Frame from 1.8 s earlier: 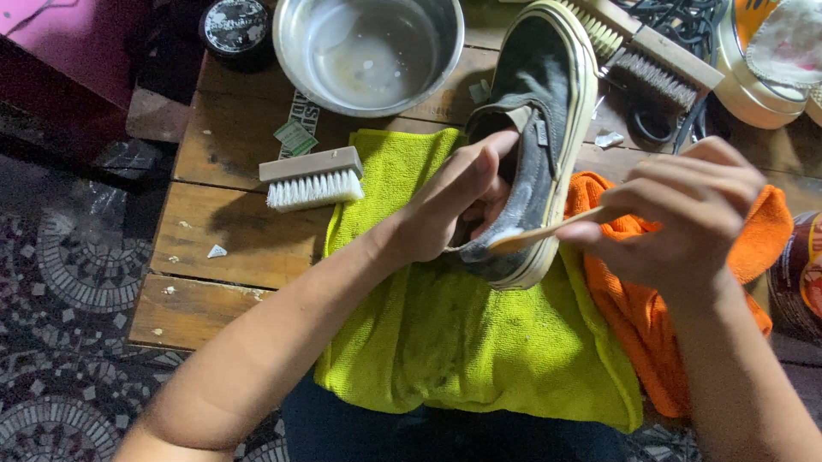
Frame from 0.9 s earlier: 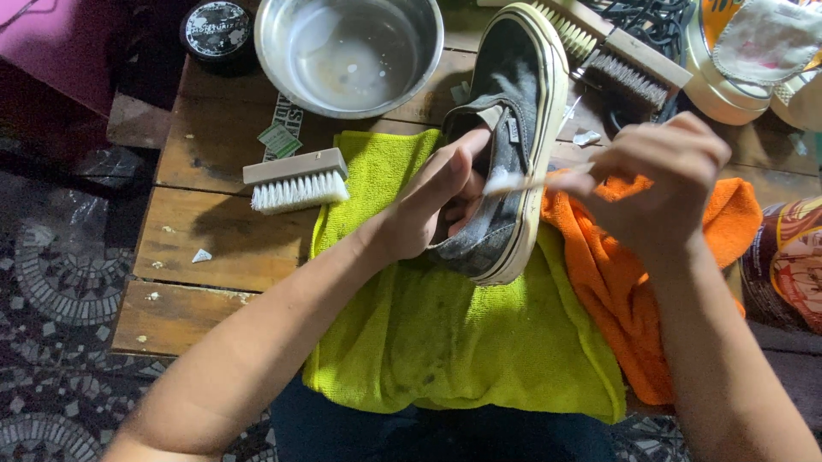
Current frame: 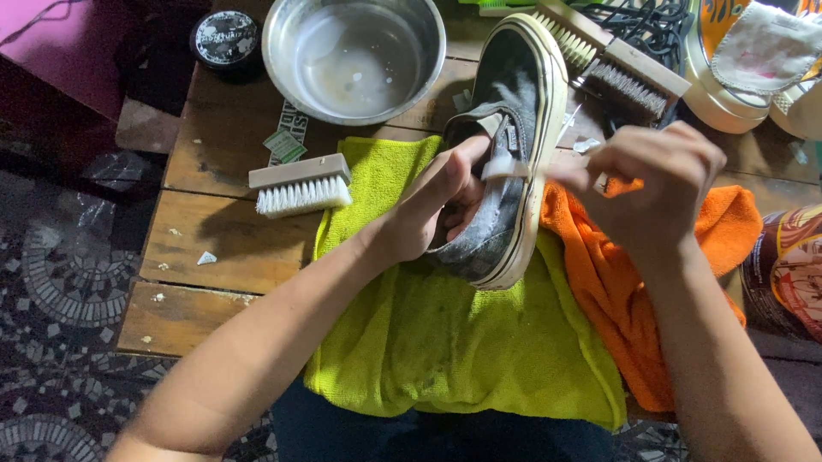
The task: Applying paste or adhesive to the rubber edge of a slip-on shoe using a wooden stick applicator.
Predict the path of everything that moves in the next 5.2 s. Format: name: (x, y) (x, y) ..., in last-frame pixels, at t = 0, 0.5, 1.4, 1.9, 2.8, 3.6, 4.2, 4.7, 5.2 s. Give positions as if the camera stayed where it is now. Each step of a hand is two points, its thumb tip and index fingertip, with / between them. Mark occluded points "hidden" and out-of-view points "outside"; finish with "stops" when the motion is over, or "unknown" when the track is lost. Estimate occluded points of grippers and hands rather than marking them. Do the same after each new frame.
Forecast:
dark slip-on shoe with white sole: (512, 151) (516, 152) (516, 150) (513, 150) (510, 150) (506, 149) (512, 148) (509, 139) (503, 127)
wooden toothbrush: (555, 172) (566, 131) (559, 178) (556, 226) (553, 212) (557, 198) (557, 196) (559, 183) (540, 221)
left hand: (464, 166)/(495, 189) (460, 165)/(526, 157) (455, 155)/(512, 179) (454, 156)/(524, 157) (459, 170)/(517, 176) (451, 169)/(517, 170) (458, 171)/(497, 183) (443, 152)/(516, 133) (458, 157)/(511, 120)
right hand: (542, 172)/(589, 187) (564, 135)/(605, 168) (545, 180)/(595, 193) (537, 242)/(577, 226) (535, 226)/(578, 215) (536, 210)/(586, 205) (542, 208)/(577, 210) (538, 186)/(593, 194) (516, 232)/(574, 224)

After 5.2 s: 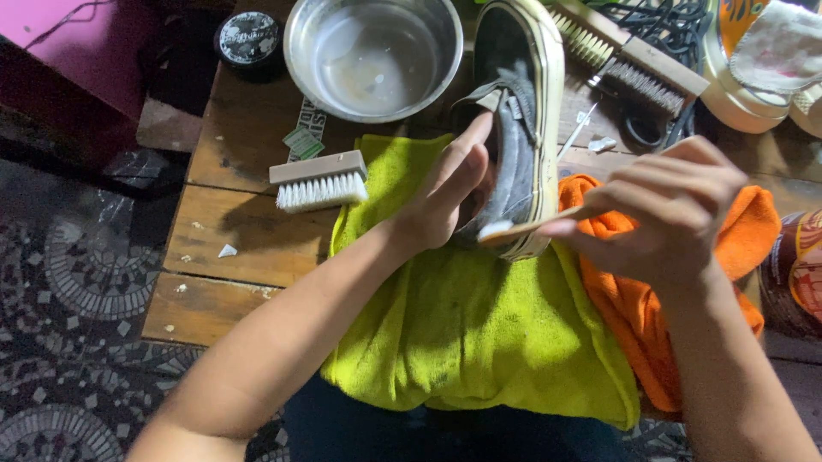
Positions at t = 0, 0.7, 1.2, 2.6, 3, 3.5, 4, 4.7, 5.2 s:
dark slip-on shoe with white sole: (519, 127) (522, 129) (522, 129) (518, 107) (512, 104) (504, 108) (502, 106) (508, 104) (508, 102)
wooden toothbrush: (555, 219) (568, 220) (584, 200) (578, 187) (593, 167) (553, 205) (549, 194) (558, 171) (562, 192)
left hand: (476, 156)/(526, 121) (510, 162)/(525, 113) (507, 178)/(530, 135) (510, 138)/(472, 173) (505, 135)/(471, 172) (490, 125)/(467, 171) (453, 118)/(526, 151) (464, 120)/(481, 176) (466, 121)/(490, 182)
right hand: (531, 230)/(589, 223) (539, 232)/(587, 226) (574, 216)/(622, 199) (562, 185)/(623, 188) (569, 156)/(633, 176) (524, 220)/(587, 207) (524, 196)/(573, 197) (550, 163)/(594, 183) (533, 197)/(585, 198)

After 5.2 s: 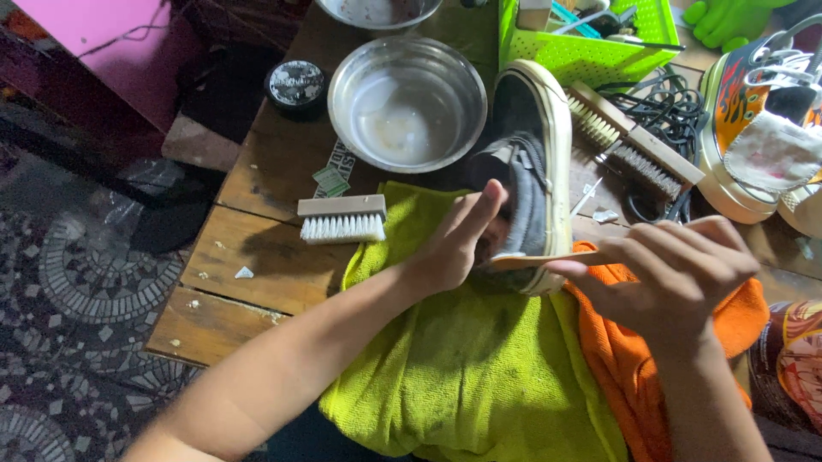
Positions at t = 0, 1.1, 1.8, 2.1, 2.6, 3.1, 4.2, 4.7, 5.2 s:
dark slip-on shoe with white sole: (529, 176) (522, 182) (517, 203) (520, 190) (525, 156) (516, 175) (532, 172) stops
wooden toothbrush: (570, 259) (482, 114) (451, 133) (459, 135) (447, 216) (488, 242) (582, 277) (570, 273) (588, 250)
left hand: (492, 189)/(505, 241) (503, 201)/(510, 192) (512, 200)/(532, 210) (519, 222)/(526, 196) (524, 259)/(516, 261) (528, 252)/(506, 252) (528, 228)/(477, 246) stops
right hand: (544, 262)/(591, 267) (523, 123)/(512, 129) (494, 136)/(502, 143) (501, 152)/(509, 158) (473, 240)/(479, 243) (499, 279)/(479, 254) (536, 285)/(618, 290) (529, 282)/(604, 284) (564, 252)/(642, 266)

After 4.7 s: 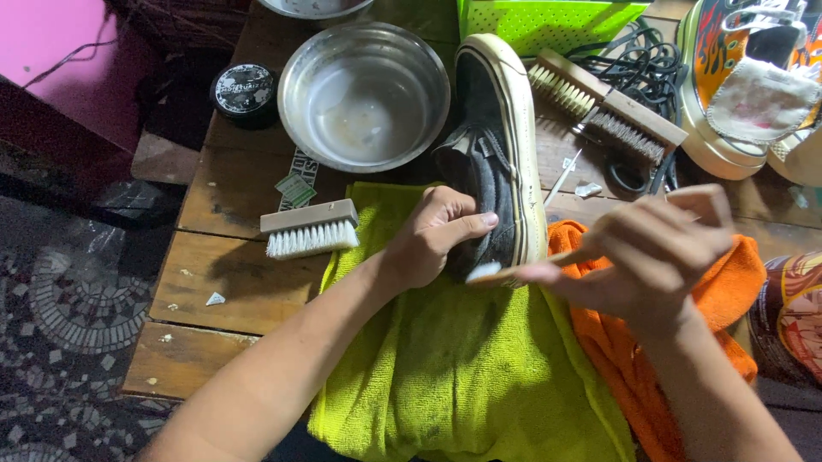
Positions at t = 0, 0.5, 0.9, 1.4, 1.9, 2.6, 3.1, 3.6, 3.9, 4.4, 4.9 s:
wooden toothbrush: (550, 263) (566, 236) (548, 264) (555, 263) (566, 251) (572, 251) (547, 271) (540, 275) (535, 274) (529, 273) (527, 276)
right hand: (506, 279)/(587, 271) (540, 242)/(626, 247) (500, 274)/(606, 279) (512, 285)/(601, 276) (541, 263)/(614, 264) (538, 264)/(631, 263) (492, 284)/(603, 279) (490, 293)/(590, 288) (482, 285)/(581, 278) (480, 282)/(582, 283) (479, 293)/(580, 286)

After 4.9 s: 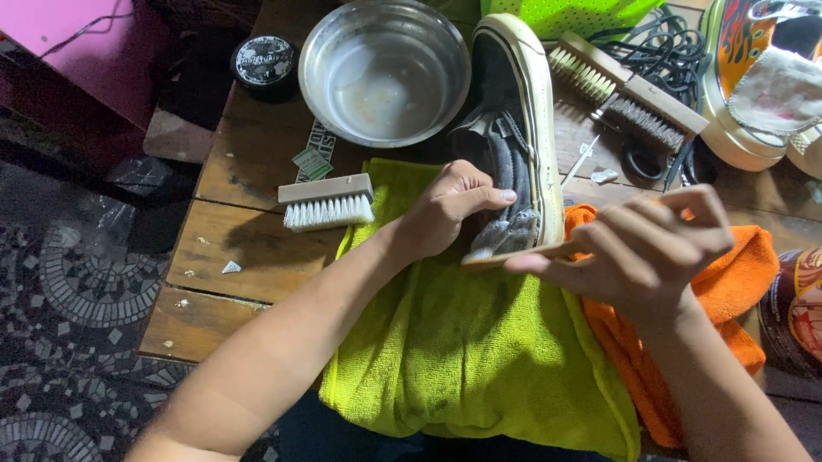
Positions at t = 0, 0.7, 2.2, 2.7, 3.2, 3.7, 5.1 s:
dark slip-on shoe with white sole: (514, 139) (521, 144) (518, 143) (521, 144) (519, 141) (519, 144) (527, 160)
wooden toothbrush: (545, 252) (575, 193) (571, 201) (575, 186) (564, 250) (568, 254) (578, 229)
left hand: (513, 196)/(461, 215) (475, 156)/(501, 232) (477, 158)/(494, 228) (481, 159)/(494, 225) (483, 164)/(464, 204) (488, 172)/(462, 200) (477, 185)/(548, 193)
right hand: (496, 266)/(597, 263) (551, 189)/(625, 212) (562, 205)/(605, 217) (557, 187)/(617, 205) (530, 265)/(592, 257) (536, 269)/(601, 258) (561, 242)/(612, 232)

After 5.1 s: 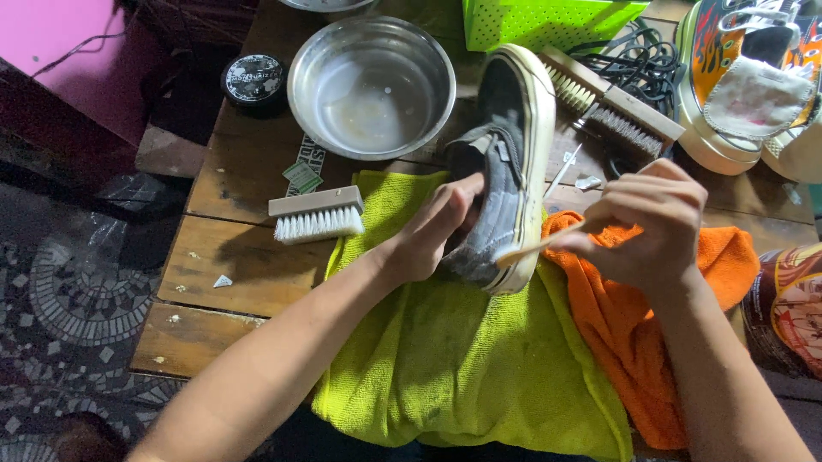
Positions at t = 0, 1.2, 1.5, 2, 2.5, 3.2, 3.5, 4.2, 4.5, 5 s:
dark slip-on shoe with white sole: (506, 169) (544, 187) (548, 198) stops
wooden toothbrush: (560, 235) (586, 167) (588, 182) (585, 172) (586, 171) (571, 198) (583, 169) (572, 187) (569, 187) (589, 196)
left hand: (457, 195)/(529, 200) (482, 229)/(561, 213) (488, 247)/(561, 228) (486, 225)/(549, 174) (479, 228)/(511, 178) (479, 227)/(534, 164) (479, 229)/(539, 163) (474, 227)/(543, 171) (476, 233)/(548, 179) (484, 237)/(549, 178)
right hand: (544, 248)/(593, 237) (573, 167)/(624, 190) (583, 182)/(630, 202) (569, 176)/(619, 194) (582, 165)/(612, 193) (563, 187)/(599, 206) (579, 167)/(615, 206) (585, 193)/(602, 238) (588, 201)/(580, 206) (608, 206)/(615, 249)

